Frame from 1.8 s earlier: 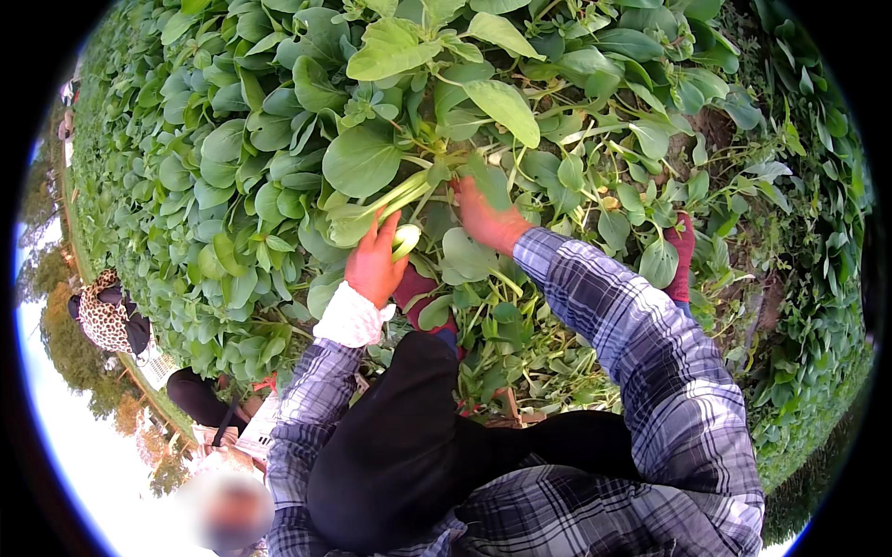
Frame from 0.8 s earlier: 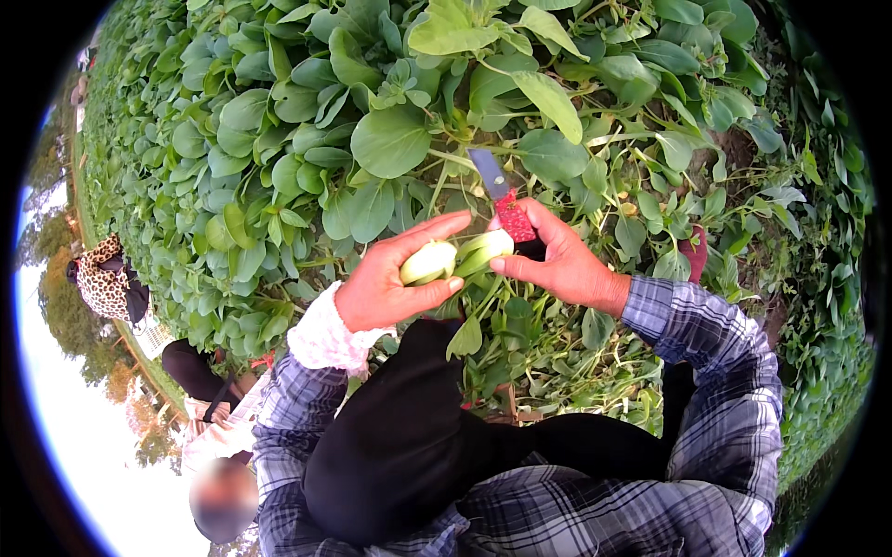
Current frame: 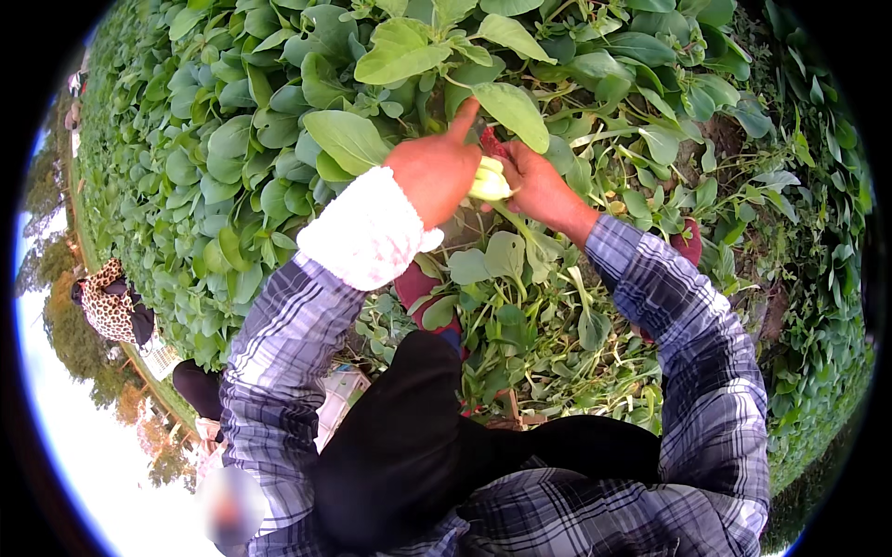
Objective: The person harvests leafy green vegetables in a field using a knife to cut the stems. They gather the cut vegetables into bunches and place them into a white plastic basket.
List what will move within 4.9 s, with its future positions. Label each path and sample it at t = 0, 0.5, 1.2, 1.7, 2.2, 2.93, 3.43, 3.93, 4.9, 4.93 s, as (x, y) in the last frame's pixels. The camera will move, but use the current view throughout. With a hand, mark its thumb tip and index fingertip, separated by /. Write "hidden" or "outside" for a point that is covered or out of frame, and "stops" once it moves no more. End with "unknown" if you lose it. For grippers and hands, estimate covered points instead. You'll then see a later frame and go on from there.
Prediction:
red-handled knife: (489, 141) (464, 151) (464, 154) (471, 148) (480, 161) (435, 167) (410, 171) (422, 163) (438, 162) (437, 167)
bunch of bok choy: (477, 178) (421, 189) (417, 193) (424, 219) (433, 302) (450, 231) (387, 216) (382, 218) (391, 299) (389, 302)
left hand: (444, 185)/(454, 168) (394, 202)/(408, 166) (402, 207)/(405, 173) (405, 226)/(415, 186) (439, 312)/(448, 266) (424, 245)/(445, 190) (369, 232)/(369, 198) (374, 243)/(368, 199) (393, 321)/(392, 263) (394, 326)/(393, 267)
right hand: (499, 163)/(495, 161) (478, 175)/(485, 180) (477, 177)/(481, 167) (482, 173)/(491, 162) (470, 217)/(471, 187) (479, 253)/(472, 243) (428, 189)/(436, 183) (437, 180)/(443, 176) (427, 211)/(428, 197) (429, 216)/(431, 200)

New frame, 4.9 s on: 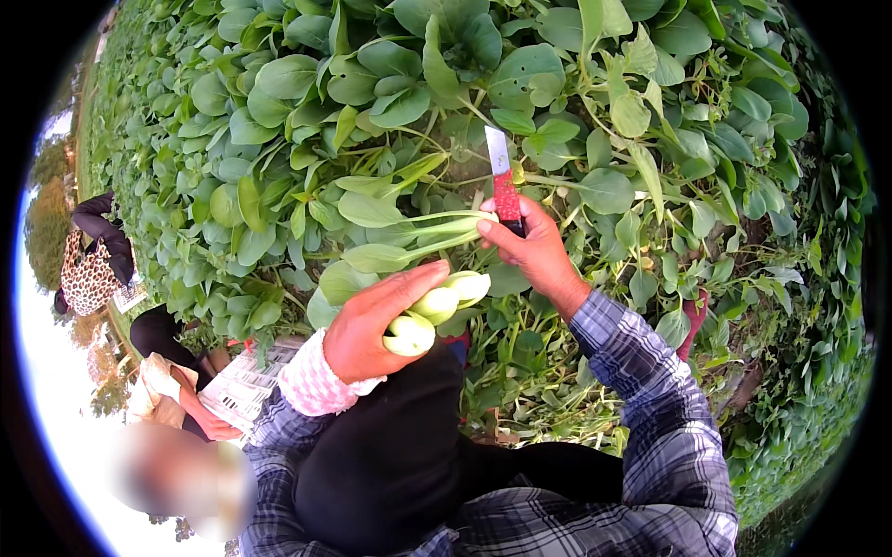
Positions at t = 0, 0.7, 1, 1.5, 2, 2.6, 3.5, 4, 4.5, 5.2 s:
red-handled knife: (503, 178) (472, 173) (468, 177) (460, 177) (500, 170) (489, 139) (517, 115) (508, 114) (500, 109) (523, 112)
bunch of bok choy: (429, 309) (418, 210) (419, 211) (414, 222) (413, 274) (420, 248) (480, 126) (450, 117) (445, 113) (424, 199)
left hand: (425, 334)/(446, 274) (405, 231)/(411, 186) (408, 232)/(406, 194) (409, 244)/(404, 198) (418, 317)/(430, 249) (438, 284)/(448, 230) (443, 106)/(463, 83) (414, 119)/(432, 86) (414, 116)/(428, 84) (393, 202)/(424, 152)
right hand: (484, 226)/(485, 209) (480, 194)/(484, 180) (475, 199)/(483, 191) (469, 198)/(479, 191) (488, 215)/(491, 188) (496, 176)/(492, 158) (516, 139)/(517, 131) (502, 138)/(508, 132) (494, 128)/(498, 110) (508, 121)/(504, 122)

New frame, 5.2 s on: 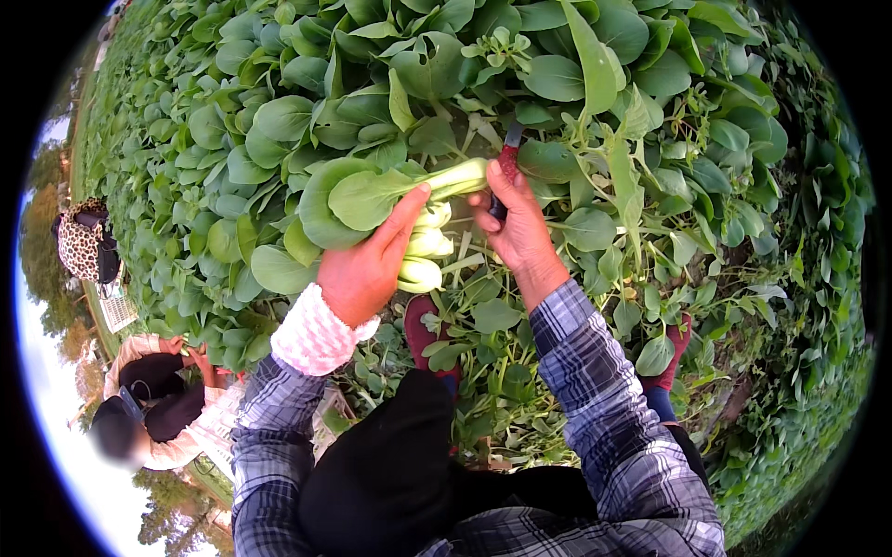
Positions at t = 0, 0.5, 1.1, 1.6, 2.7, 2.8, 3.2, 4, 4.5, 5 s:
red-handled knife: (509, 156) (486, 169) (471, 151) (465, 174) (444, 160) (446, 161) (448, 163) (456, 193) (436, 247) (475, 199)
bunch of bok choy: (415, 244) (408, 271) (433, 271) (400, 192) (380, 209) (381, 212) (378, 222) (396, 312) (389, 303) (360, 240)
left hand: (386, 246)/(415, 199) (429, 292)/(422, 256) (431, 308)/(434, 238) (362, 213)/(380, 172) (356, 224)/(365, 183) (355, 229)/(365, 186) (362, 248)/(363, 192) (398, 350)/(399, 264) (375, 357)/(408, 277) (353, 292)/(380, 202)
right hand: (494, 166)/(490, 165) (490, 195)/(464, 198) (474, 176)/(474, 159) (475, 198)/(472, 183) (445, 180)/(444, 168) (448, 183)/(446, 172) (446, 184)/(453, 180) (441, 279)/(449, 222) (452, 317)/(443, 274) (478, 229)/(477, 228)

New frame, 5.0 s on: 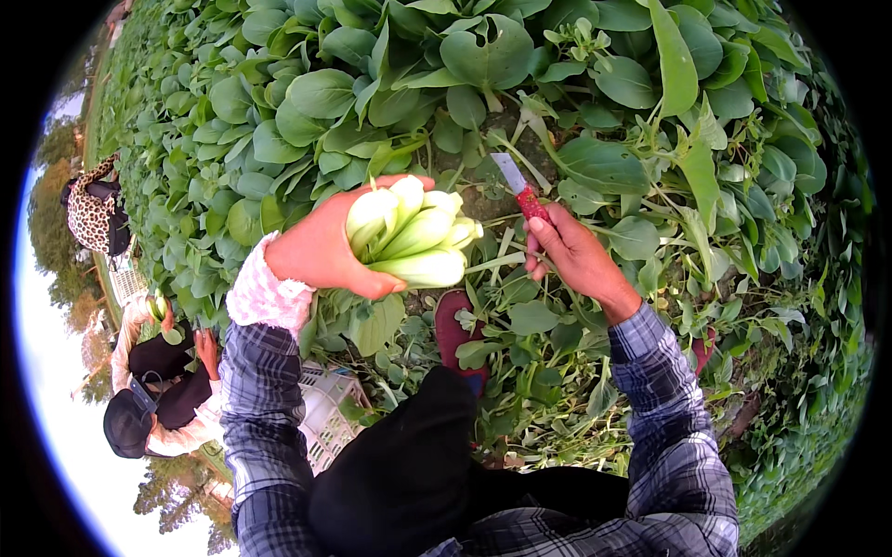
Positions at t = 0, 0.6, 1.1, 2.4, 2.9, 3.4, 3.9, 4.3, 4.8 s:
red-handled knife: (525, 196) (446, 152) (444, 157) (447, 216) (438, 195) (432, 202) (500, 167) (468, 203) (436, 223)
bunch of bok choy: (408, 234) (393, 202) (396, 220) (412, 257) (390, 236) (387, 238) (386, 304) (376, 300) (386, 309)
left hand: (398, 291)/(431, 194) (385, 237)/(391, 171) (386, 252)/(384, 188) (396, 299)/(420, 223) (372, 266)/(379, 209) (373, 267)/(376, 211) (381, 353)/(387, 266) (386, 363)/(391, 254) (379, 356)/(398, 275)
right hand: (528, 229)/(525, 226) (465, 177)/(457, 151) (447, 171)/(450, 157) (467, 247)/(458, 213) (452, 220)/(447, 189) (441, 219)/(437, 193) (463, 209)/(469, 191) (454, 264)/(447, 241) (447, 252)/(445, 222)

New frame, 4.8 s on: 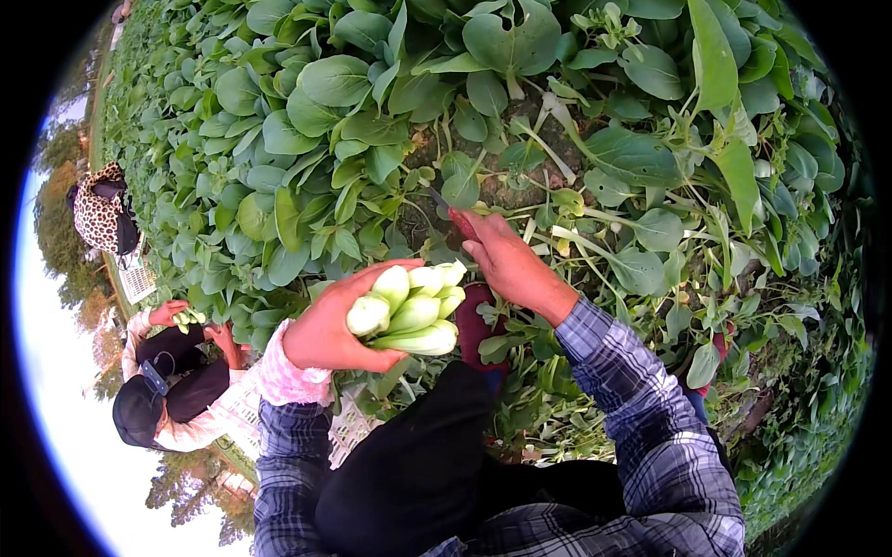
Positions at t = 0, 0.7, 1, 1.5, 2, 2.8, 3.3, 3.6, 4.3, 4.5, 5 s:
red-handled knife: (454, 214) (413, 207) (408, 206) (423, 218) (454, 205) (411, 257) (432, 195) (421, 196) (411, 192) (412, 200) (440, 216)
bunch of bok choy: (406, 306) (394, 252) (395, 252) (393, 260) (374, 346) (365, 317) (404, 262) (383, 247) (373, 247) (373, 251) (370, 276)
left hand: (398, 355)/(417, 271) (373, 282)/(375, 230) (370, 269)/(376, 231) (380, 290)/(379, 236) (381, 395)/(380, 297) (397, 350)/(375, 286) (382, 299)/(387, 229) (350, 253)/(359, 215) (349, 266)/(351, 222) (354, 275)/(355, 223) (358, 307)/(358, 242)
right hand: (466, 244)/(463, 213) (443, 234)/(423, 203) (434, 228)/(418, 203) (432, 237)/(428, 208) (435, 257)/(431, 235) (410, 286)/(401, 282) (440, 215)/(438, 191) (433, 216)/(431, 187) (416, 212)/(415, 184) (419, 219)/(419, 193) (423, 242)/(431, 239)

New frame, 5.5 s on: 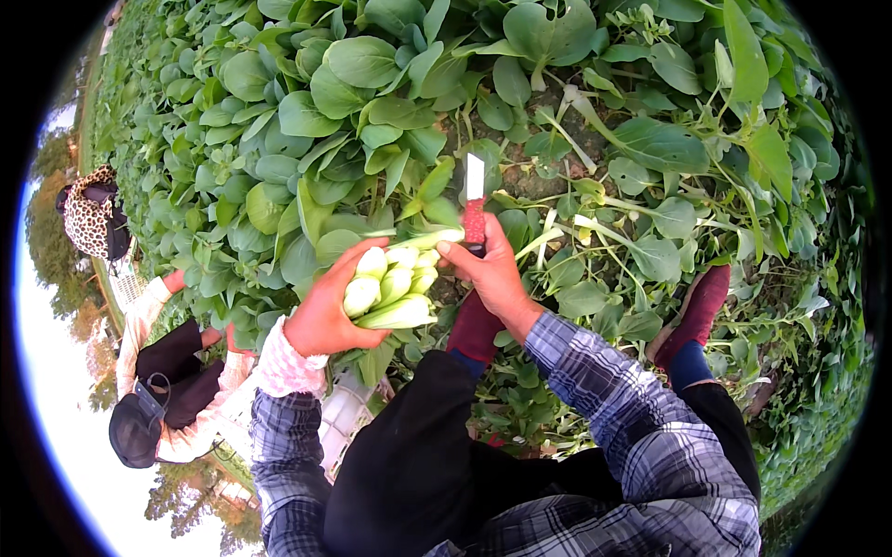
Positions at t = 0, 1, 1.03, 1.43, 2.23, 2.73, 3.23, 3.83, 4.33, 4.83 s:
red-handled knife: (474, 203) (474, 193) (472, 193) (473, 173) (444, 173) (432, 164) (437, 166) (445, 169) (431, 161) (467, 179)
bunch of bok choy: (392, 285) (387, 292) (385, 293) (396, 317) (379, 217) (378, 227) (378, 229) (378, 228) (378, 226) (374, 251)
left hand: (384, 331)/(389, 252) (401, 362)/(390, 289) (397, 360)/(389, 289) (388, 374)/(400, 273) (357, 250)/(359, 195) (360, 254)/(362, 200) (362, 258)/(358, 207) (366, 251)/(360, 206) (367, 253)/(361, 202) (370, 289)/(363, 220)
right hand: (442, 248)/(454, 220) (455, 251)/(442, 229) (457, 247)/(442, 228) (475, 196)/(477, 169) (448, 186)/(445, 169) (445, 177)/(444, 172) (450, 182)/(442, 172) (457, 174)/(447, 164) (450, 177)/(433, 161) (442, 193)/(449, 178)

